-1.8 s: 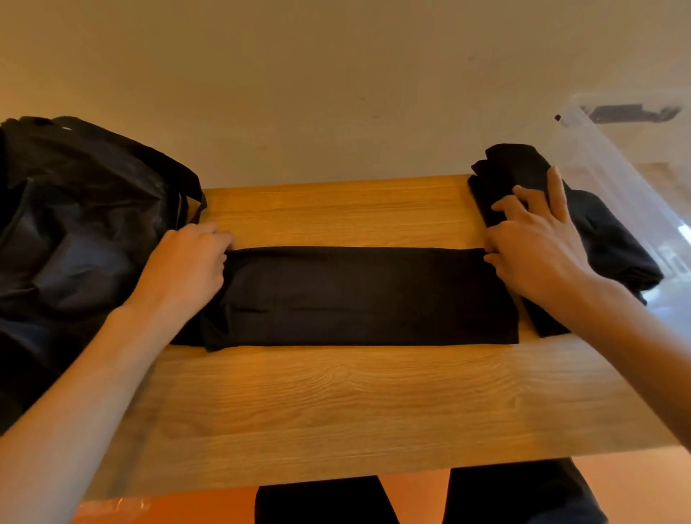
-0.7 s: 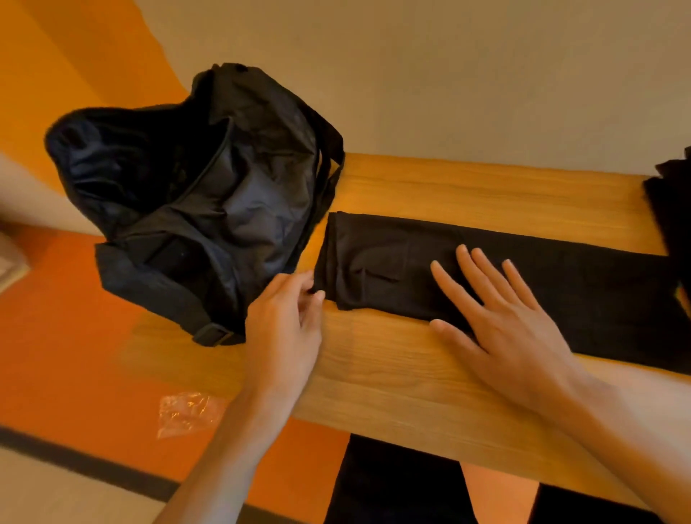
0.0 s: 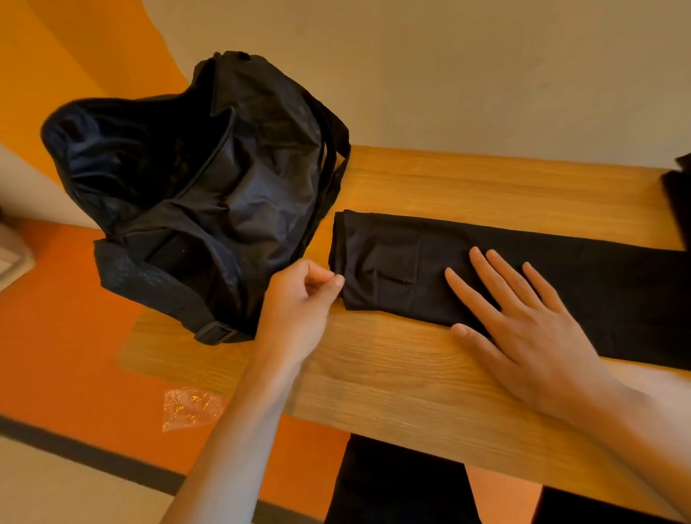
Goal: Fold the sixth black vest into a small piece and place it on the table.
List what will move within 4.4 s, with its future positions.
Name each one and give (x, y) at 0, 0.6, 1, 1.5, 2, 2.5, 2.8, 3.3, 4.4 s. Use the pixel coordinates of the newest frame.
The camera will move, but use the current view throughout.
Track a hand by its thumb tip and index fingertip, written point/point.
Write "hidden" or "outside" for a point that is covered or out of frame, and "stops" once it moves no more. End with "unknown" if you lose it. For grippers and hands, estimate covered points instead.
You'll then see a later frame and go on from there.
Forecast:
left hand: (336, 271)/(335, 278) (367, 299)/(352, 302) (344, 294)/(341, 302) (336, 291)/(321, 270) (383, 307)/(372, 252) (342, 268)/(334, 282) (342, 243)/(336, 252) (335, 270)/(324, 276) (440, 375)/(401, 301)
right hand: (457, 322)/(453, 265) (460, 323)/(454, 265) (461, 323)/(454, 266) (462, 325)/(455, 269) (462, 327)/(456, 268) (462, 333)/(456, 281) (378, 359)/(372, 293) (393, 302)/(377, 268) (334, 237)/(336, 186)

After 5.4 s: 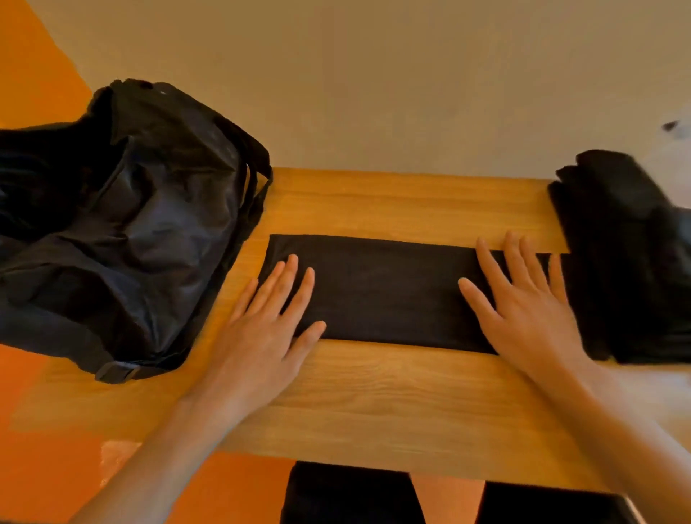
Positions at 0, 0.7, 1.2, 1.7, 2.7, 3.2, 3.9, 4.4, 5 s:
folded black vest: (423, 296) (432, 301) (430, 311) (437, 319) (453, 308) (458, 306) (472, 322) (479, 347) (469, 361)
left hand: (321, 322)/(307, 266) (389, 284)/(370, 233) (381, 273)/(359, 222) (412, 261)/(380, 211) (470, 257)/(457, 205) (495, 229)/(495, 189) (430, 505)/(471, 436) (423, 467)/(443, 452) (417, 484)/(440, 466)
right hand: (466, 278)/(485, 235) (494, 350)/(507, 289) (507, 354)/(529, 305) (467, 388)/(457, 312) (437, 422)/(455, 335) (426, 483)/(405, 379) (525, 499)/(497, 435) (538, 489)/(518, 461) (530, 481)/(503, 456)

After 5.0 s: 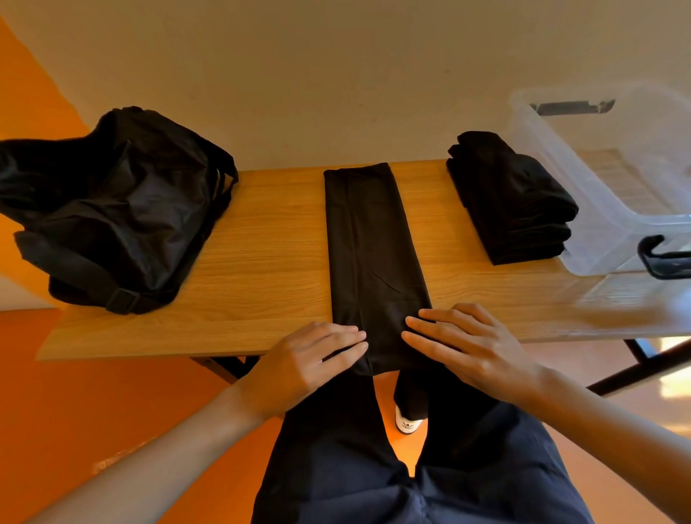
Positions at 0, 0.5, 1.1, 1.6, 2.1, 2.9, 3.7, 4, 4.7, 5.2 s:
folded black vest: (374, 261) (374, 262) (372, 259) (367, 232) (367, 229) (366, 223) (365, 223) (363, 223) (373, 250) (369, 237)
left hand: (344, 347)/(363, 338) (346, 344)/(358, 341) (338, 329)/(348, 318) (343, 254)/(345, 260) (338, 228)/(337, 240) (364, 235)/(341, 211) (369, 270)/(348, 224) (351, 261)/(328, 219) (341, 176)/(332, 180) (338, 176)/(337, 158)
right hand: (429, 344)/(407, 326) (432, 346)/(416, 333) (437, 325)/(424, 309) (413, 247)/(407, 249) (401, 223)/(401, 232) (380, 227)/(394, 210) (377, 259)/(381, 220) (390, 254)/(395, 218) (376, 170)/(391, 174) (382, 164)/(384, 157)

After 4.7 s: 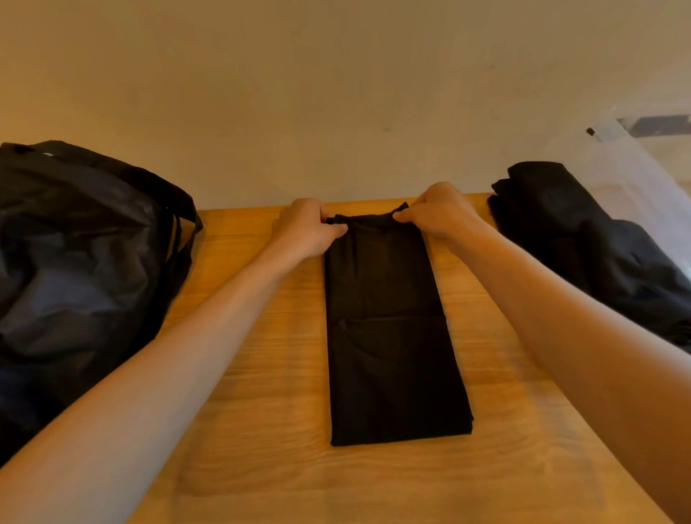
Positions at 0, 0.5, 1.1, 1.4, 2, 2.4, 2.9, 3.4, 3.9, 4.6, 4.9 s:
folded black vest: (389, 324) (388, 322) (394, 354) (394, 356) (391, 347) (391, 346) (397, 368) (403, 395) (393, 403) (391, 400) (399, 401)
left hand: (345, 222)/(332, 226) (342, 232)/(340, 205) (338, 314)/(350, 305) (323, 304)/(353, 285) (332, 273)/(347, 252) (350, 275)/(349, 260) (349, 316)/(350, 306) (356, 420)/(362, 411) (397, 389)/(378, 309) (369, 386)/(357, 313) (379, 397)/(342, 300)
right hand: (392, 211)/(412, 216) (405, 216)/(407, 206) (429, 309)/(413, 296) (429, 292)/(414, 279) (420, 251)/(411, 234) (395, 274)/(404, 253) (426, 321)/(429, 302) (438, 416)/(435, 393) (404, 381)/(398, 311) (404, 372)/(392, 305) (415, 374)/(415, 310)

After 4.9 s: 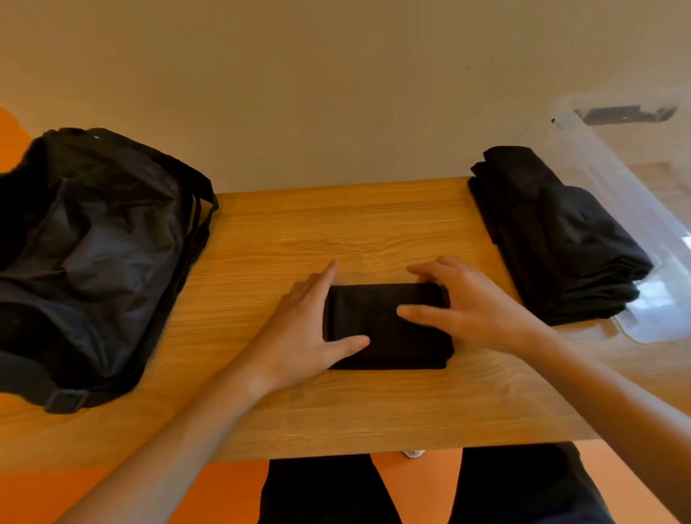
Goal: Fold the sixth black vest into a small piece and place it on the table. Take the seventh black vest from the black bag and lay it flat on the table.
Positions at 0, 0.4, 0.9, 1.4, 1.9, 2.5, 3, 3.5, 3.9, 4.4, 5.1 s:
folded black vest: (385, 325) (400, 342) (494, 205) (548, 96) (535, 114) (538, 125) (542, 128) (563, 97) (569, 129) stops
left hand: (370, 331)/(339, 257) (379, 323)/(367, 305) (443, 220)/(445, 189) (497, 120)/(506, 78) (507, 135)/(523, 109) (507, 140)/(514, 128) (518, 129)/(521, 120) (458, 120)/(460, 121) (376, 143)/(360, 134) outside (51, 318)/(17, 281)
right hand: (400, 311)/(402, 267) (415, 335)/(424, 307) (506, 204)/(514, 181) (541, 126)/(570, 101) (525, 149)/(535, 124) (485, 172)/(507, 156) (492, 164)/(518, 139) (490, 159)/(520, 129) (406, 139)/(434, 116) outside (33, 251)/(32, 259)

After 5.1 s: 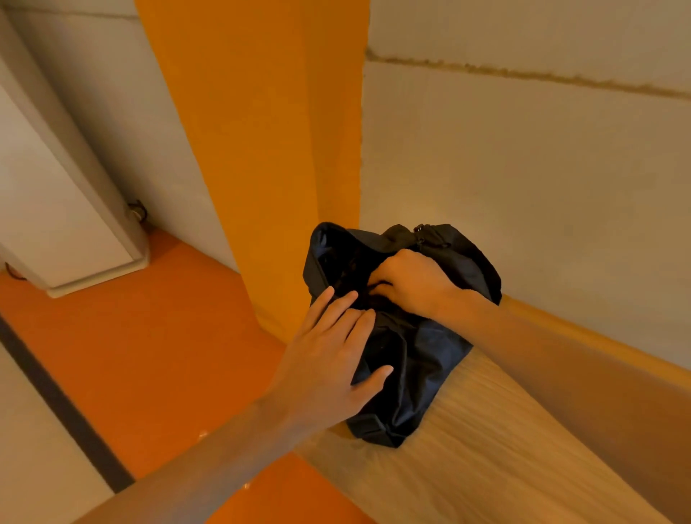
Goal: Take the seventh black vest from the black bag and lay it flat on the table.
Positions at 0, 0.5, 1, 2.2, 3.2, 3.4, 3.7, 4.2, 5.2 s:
loose black vest: (362, 290) (410, 223) (482, 150) outside outside outside outside outside outside
left hand: (393, 365)/(371, 314) (412, 245)/(383, 239) outside/(439, 37) outside unknown
right hand: (369, 285)/(360, 287) (435, 168)/(433, 181) outside outside unknown

